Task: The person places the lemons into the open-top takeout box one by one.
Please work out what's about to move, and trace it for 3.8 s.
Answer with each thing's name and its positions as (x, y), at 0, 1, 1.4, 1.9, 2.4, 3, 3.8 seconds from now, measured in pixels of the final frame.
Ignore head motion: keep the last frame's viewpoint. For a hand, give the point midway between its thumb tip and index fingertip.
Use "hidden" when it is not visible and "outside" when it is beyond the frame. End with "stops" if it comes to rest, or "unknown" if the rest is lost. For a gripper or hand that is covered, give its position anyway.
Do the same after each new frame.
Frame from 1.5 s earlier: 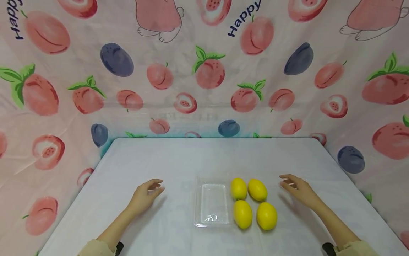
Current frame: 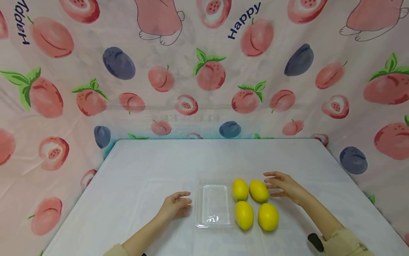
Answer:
yellow lemon: (259, 191) (259, 191) (259, 191) (259, 190) (260, 190) (259, 185) (253, 174)
left hand: (191, 197) (198, 202) stops
right hand: (266, 177) (260, 180) (258, 182) (258, 183) (259, 182) (259, 178) (254, 166)

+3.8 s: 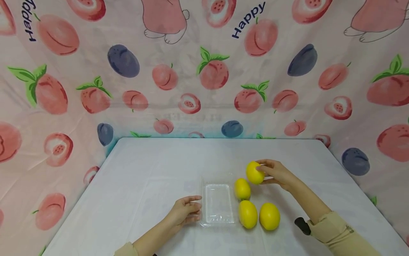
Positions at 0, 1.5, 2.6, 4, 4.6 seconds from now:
yellow lemon: (256, 173) (223, 180) (211, 192) stops
right hand: (256, 165) (224, 173) (212, 185) (223, 174) (239, 167)

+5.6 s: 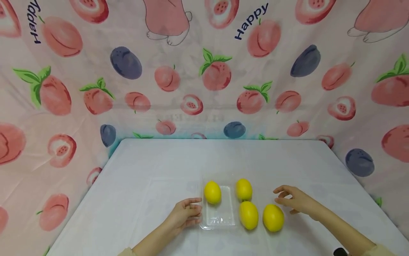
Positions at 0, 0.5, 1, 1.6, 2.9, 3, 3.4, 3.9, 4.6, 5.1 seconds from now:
yellow lemon: (273, 218) (273, 218) (273, 218) (272, 217) (260, 201) (259, 200) (254, 198) (246, 195) (233, 199) (223, 204)
right hand: (275, 196) (275, 203) (273, 208) (271, 207) (259, 190) (258, 189) (253, 187) (245, 185) (231, 189) (222, 194)

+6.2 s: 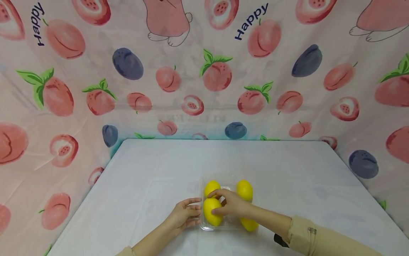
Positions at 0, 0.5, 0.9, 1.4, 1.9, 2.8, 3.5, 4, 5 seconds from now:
right hand: (210, 204) (211, 206) (214, 205) (218, 201) (226, 194) (243, 182) (251, 176) (246, 180) (242, 184)

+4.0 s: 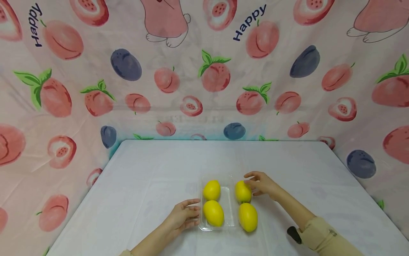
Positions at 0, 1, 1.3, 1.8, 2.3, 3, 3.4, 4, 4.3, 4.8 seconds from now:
yellow lemon: (243, 191) (243, 191) (243, 191) (245, 189) (247, 187) (246, 183) (242, 182) (235, 181) (231, 182) (228, 184)
right hand: (245, 180) (241, 184) (241, 184) (244, 181) (245, 179) (243, 175) (240, 173) (232, 173) (228, 175) (225, 178)

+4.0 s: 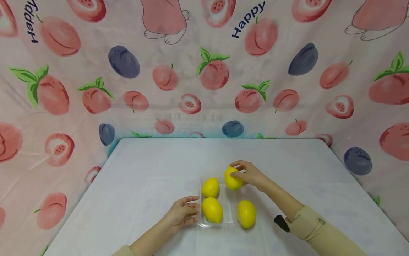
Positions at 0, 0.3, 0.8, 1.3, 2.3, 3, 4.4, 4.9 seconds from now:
yellow lemon: (233, 178) (230, 180) (227, 182) (225, 185) stops
right hand: (231, 171) (227, 173) (223, 176) (223, 179) (222, 180) (231, 179) (246, 201) (244, 205)

